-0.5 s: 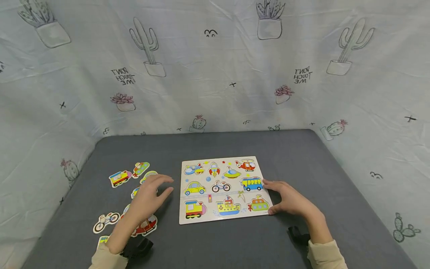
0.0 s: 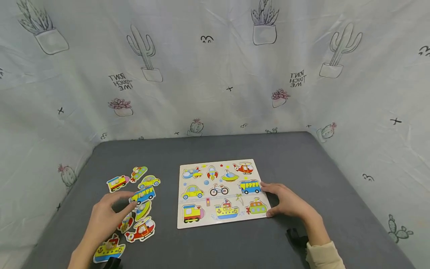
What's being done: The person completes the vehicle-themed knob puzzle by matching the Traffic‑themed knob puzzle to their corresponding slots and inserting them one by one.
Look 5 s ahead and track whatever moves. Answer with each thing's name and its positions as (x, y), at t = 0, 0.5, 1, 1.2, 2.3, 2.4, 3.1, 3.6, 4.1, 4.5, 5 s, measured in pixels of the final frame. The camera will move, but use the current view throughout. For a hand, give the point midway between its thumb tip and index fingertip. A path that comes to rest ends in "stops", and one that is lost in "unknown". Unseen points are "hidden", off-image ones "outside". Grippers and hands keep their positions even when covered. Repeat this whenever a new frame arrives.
rocket puzzle piece: (126, 222) (126, 222) (127, 222) (126, 223) (125, 213) (125, 213) (125, 212) (158, 199) (187, 187) (199, 179) (210, 173)
left hand: (132, 201) (124, 217) (125, 220) (124, 219) (121, 213) (120, 212) (121, 211) (156, 201) (186, 190) (199, 180) (208, 172)

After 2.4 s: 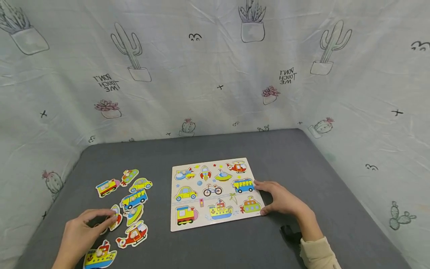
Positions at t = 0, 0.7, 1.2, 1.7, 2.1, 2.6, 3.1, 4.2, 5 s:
rocket puzzle piece: (116, 218) (115, 218) (149, 202) (179, 189) (192, 181) (204, 174) stops
left hand: (111, 217) (111, 216) (148, 204) (179, 191) (192, 181) (201, 172) (205, 172) stops

